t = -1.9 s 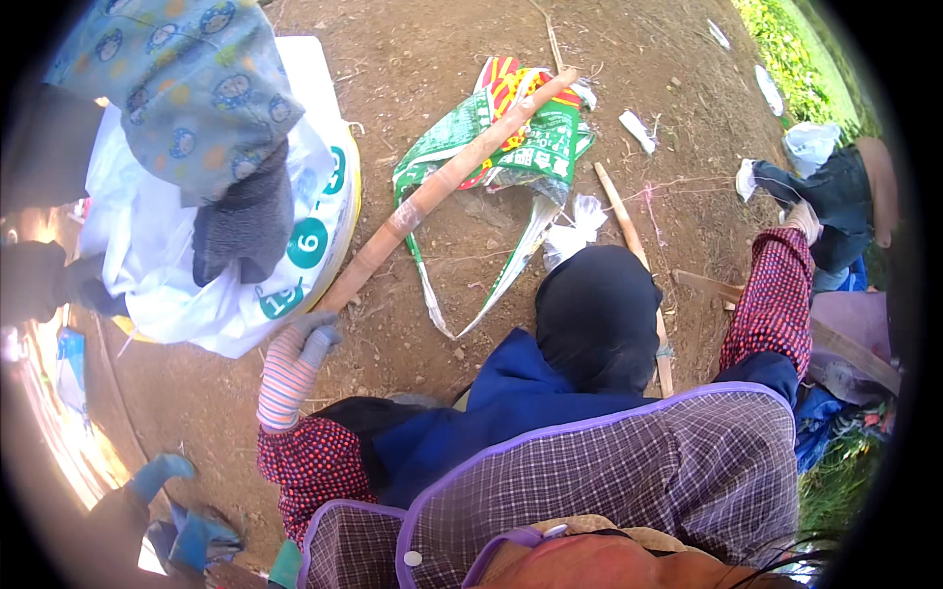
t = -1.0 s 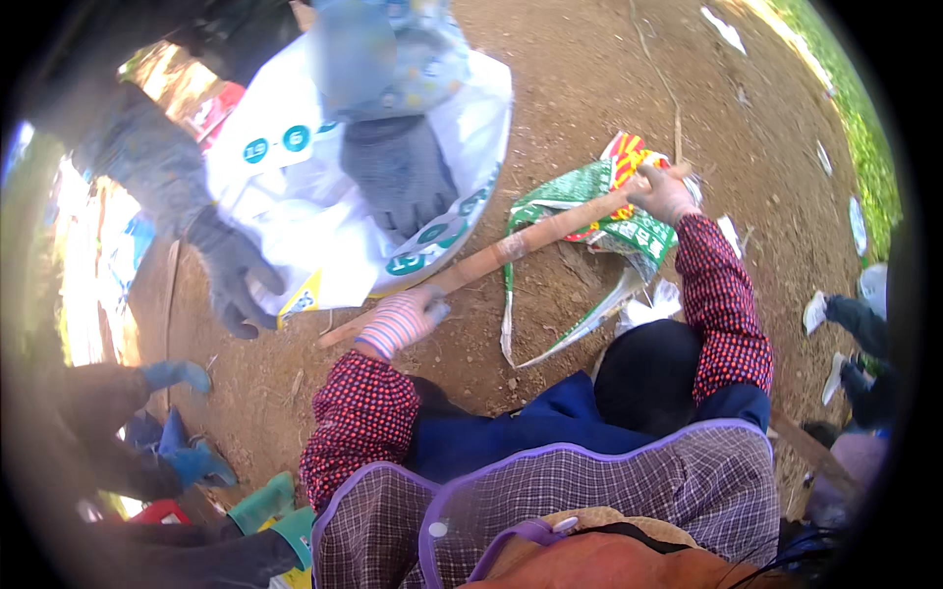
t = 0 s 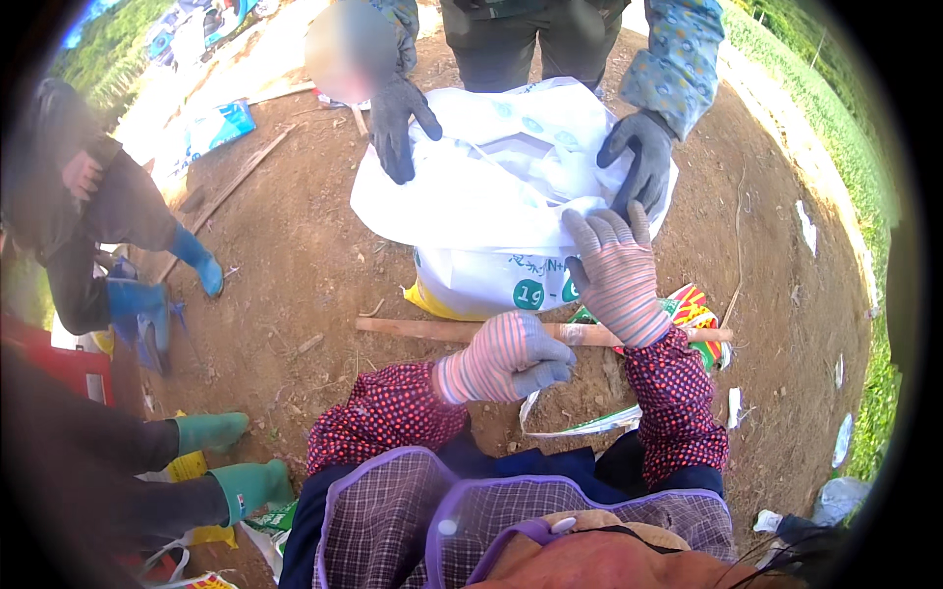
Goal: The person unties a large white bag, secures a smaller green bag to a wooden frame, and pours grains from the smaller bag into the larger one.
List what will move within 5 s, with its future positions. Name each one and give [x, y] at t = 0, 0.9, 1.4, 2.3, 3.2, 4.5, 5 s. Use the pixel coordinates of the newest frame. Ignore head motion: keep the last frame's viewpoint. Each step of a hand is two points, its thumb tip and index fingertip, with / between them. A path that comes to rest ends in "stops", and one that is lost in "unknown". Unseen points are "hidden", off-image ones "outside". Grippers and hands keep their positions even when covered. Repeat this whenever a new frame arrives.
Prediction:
large white fertilizer sack: [508, 199] [528, 194] [527, 201] [523, 176] [534, 196] [499, 196] [528, 194]
thin white plastic tie: hidden hidden hidden [696, 124] [639, 354] hidden [529, 291]
left hand: [563, 372]/[569, 363] [535, 147]/[518, 128] [540, 83]/[544, 56] [606, 233]/[592, 198] [587, 243]/[587, 216] [561, 248]/[556, 239] [605, 244]/[586, 242]
right hand: [580, 263]/[575, 215] [611, 225]/[627, 184] [619, 197]/[614, 169] [657, 186]/[626, 187] [587, 192]/[573, 177] [574, 284]/[558, 279] [603, 221]/[591, 209]

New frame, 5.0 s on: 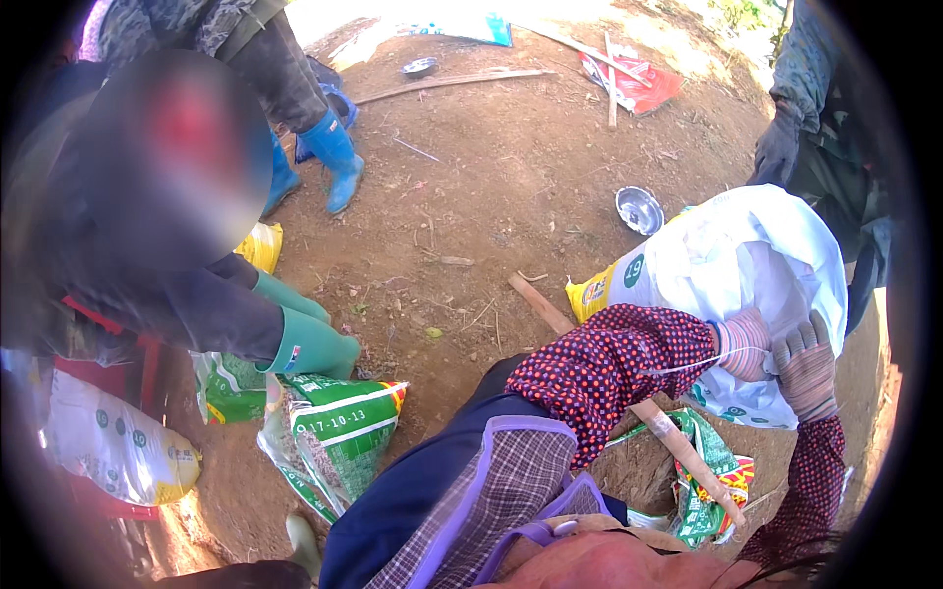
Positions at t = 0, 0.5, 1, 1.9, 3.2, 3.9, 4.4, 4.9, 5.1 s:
large white fertilizer sack: [729, 287] [736, 300] [775, 311] [760, 304] [773, 295] [787, 312] [784, 312] [781, 303] [773, 305]
thin white plastic tie: [690, 365] [679, 367] [698, 355] [778, 302] [742, 478] [686, 519] [724, 513] [817, 423] [844, 382]
left hand: [768, 375]/[754, 362] [752, 384]/[747, 372] [740, 348]/[751, 340] [725, 366]/[718, 381] [704, 416]/[715, 403] [714, 398]/[744, 394] [745, 413]/[754, 400] [745, 417]/[759, 395] [728, 430]/[755, 403]
right hand: [781, 357]/[783, 342] [741, 396]/[731, 408] [743, 393]/[724, 413] [742, 396]/[710, 411] [756, 390]/[727, 386] [710, 399]/[699, 396] [753, 405]/[723, 403] [742, 430]/[760, 416] [749, 429]/[766, 413]

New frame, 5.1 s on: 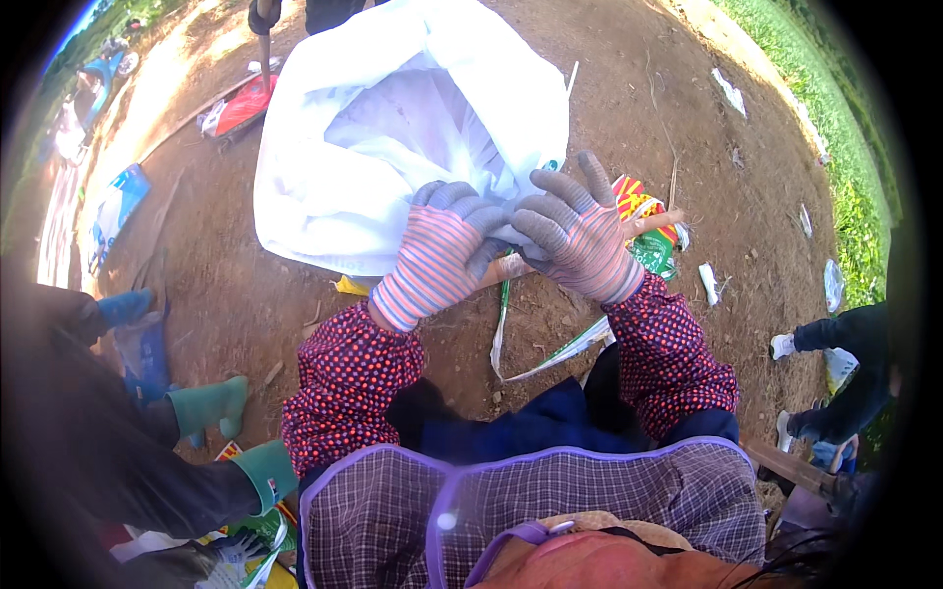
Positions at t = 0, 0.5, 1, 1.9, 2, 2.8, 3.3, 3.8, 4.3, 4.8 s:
large white fertilizer sack: [408, 144] [407, 149] [421, 131] [423, 127] [421, 128] [430, 134] [399, 151] [399, 156] [394, 156] [400, 143]
thin white plastic tie: [570, 84] [515, 335] [547, 316] [604, 218] [615, 202] [641, 307] [616, 317] [588, 327] [570, 324] [552, 321]
left hand: [514, 266]/[507, 218] [506, 243]/[515, 218] [518, 252]/[530, 215] [487, 241]/[499, 223] [487, 241]/[499, 224] [517, 255]/[523, 221] [515, 246]/[515, 213] [536, 260]/[514, 215] [536, 262]/[513, 209] [529, 263]/[515, 218]
right hand: [532, 239]/[522, 217] [533, 241]/[526, 231] [537, 257]/[536, 239] [510, 265]/[514, 233] [513, 265]/[516, 234] [552, 245]/[524, 244] [538, 244]/[535, 232] [548, 229]/[546, 215] [561, 218]/[551, 210] [537, 240]/[539, 214]

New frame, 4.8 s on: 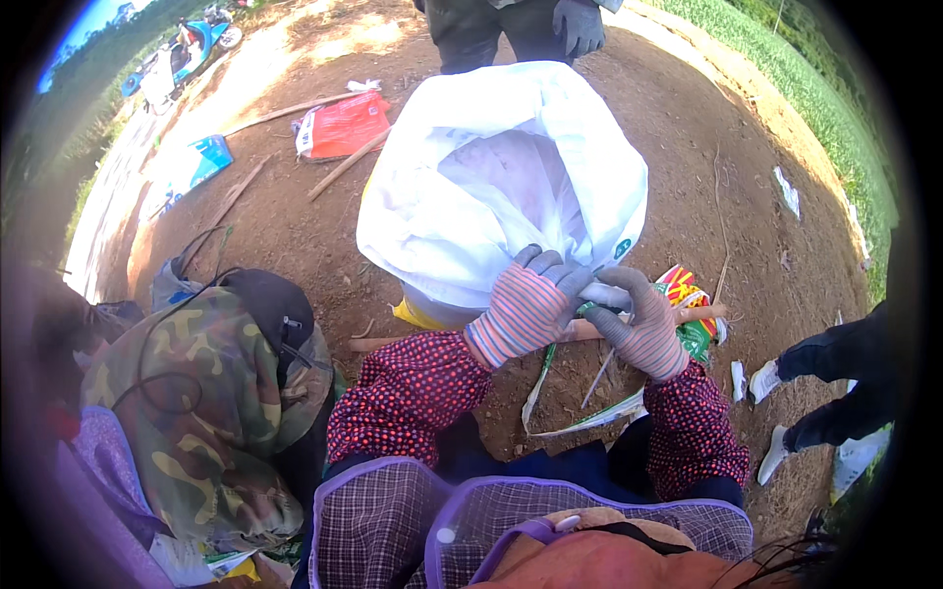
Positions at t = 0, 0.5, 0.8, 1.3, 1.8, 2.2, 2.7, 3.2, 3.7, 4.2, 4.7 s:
taped wooden stick: [578, 330] [578, 330] [578, 330] [578, 330] [574, 336] [546, 331] [558, 348] [553, 421] [561, 408] stops
large white fertilizer sack: [501, 191] [509, 189] [509, 193] [475, 200] [497, 162] stops
green printed bag with strap: [685, 309] [685, 309] [685, 309] [685, 309] [685, 309] [685, 309] [685, 309] [732, 316] [749, 312] [750, 247] [665, 292]
thin white plastic tie: [600, 375] [731, 333] hidden hidden hidden hidden hidden hidden hidden hidden hidden
left hand: [590, 322]/[588, 279] [534, 245]/[522, 215] [329, 185]/[319, 167] [500, 226]/[494, 213] [421, 217]/[416, 205] [541, 404]/[541, 396] [567, 425]/[568, 420] [544, 414]/[543, 409] [568, 361]/[548, 310] [710, 244]/[714, 235] [636, 275]/[652, 291]
right hand: [602, 302]/[608, 280] [777, 272]/[764, 261] [744, 284]/[743, 287] [662, 266]/[664, 244] [732, 319]/[740, 318] [633, 337]/[632, 319] [640, 357]/[638, 347] [650, 376]/[662, 361] [734, 309]/[730, 294] [839, 234]/[841, 228] [646, 321]/[653, 277]

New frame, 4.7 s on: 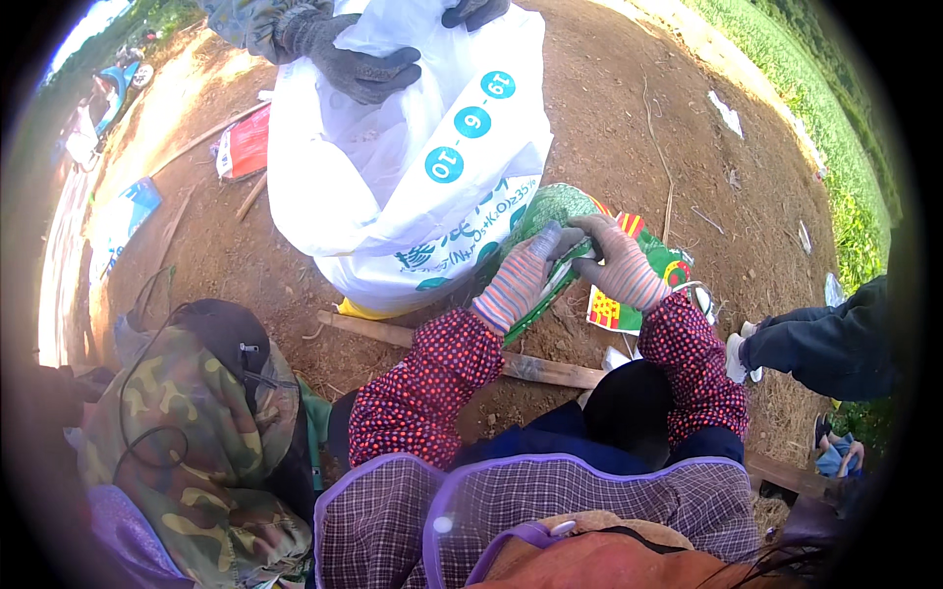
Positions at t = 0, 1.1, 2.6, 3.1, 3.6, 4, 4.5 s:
green printed bag with strap: [567, 243] [590, 274] [582, 180] [583, 245] [560, 249] [572, 205] [599, 196]
left hand: [557, 224]/[579, 235] [549, 261]/[540, 219] [476, 289]/[461, 280] [466, 259]/[472, 276] [490, 314]/[463, 302] [535, 255]/[541, 238] [540, 186]/[579, 176]
right hand: [579, 266]/[575, 221] [612, 237]/[617, 231] [642, 202]/[657, 167] [677, 243]/[694, 238] [630, 211]/[633, 192] [535, 254]/[543, 205] [601, 258]/[605, 210]

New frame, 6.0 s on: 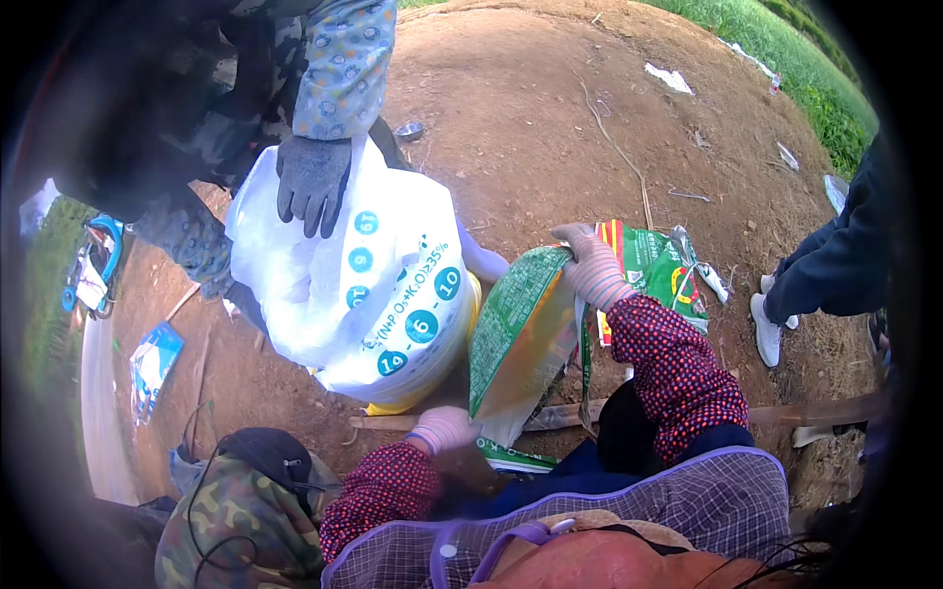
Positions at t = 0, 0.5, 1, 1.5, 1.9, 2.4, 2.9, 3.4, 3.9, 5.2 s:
green printed bag with strap: [528, 339] [518, 340] [526, 346] [516, 351] [511, 353] [519, 350] [514, 350] [520, 336] [519, 335] [527, 349]
left hand: [480, 426]/[462, 421] [455, 376]/[461, 375] [490, 396]/[464, 377] [451, 383]/[446, 360] [452, 384]/[457, 364] [464, 378]/[465, 367] [453, 372]/[445, 360] [473, 402]/[468, 360] [449, 370]/[444, 355] [461, 382]/[459, 375]
right hand: [562, 260]/[553, 235] [581, 269]/[586, 248] [568, 264]/[565, 253] [586, 268]/[579, 256] [571, 277]/[570, 264] [573, 270]/[577, 258] [568, 266]/[571, 251] [576, 249]/[577, 226] [590, 248]/[585, 221] [587, 262]/[587, 245]

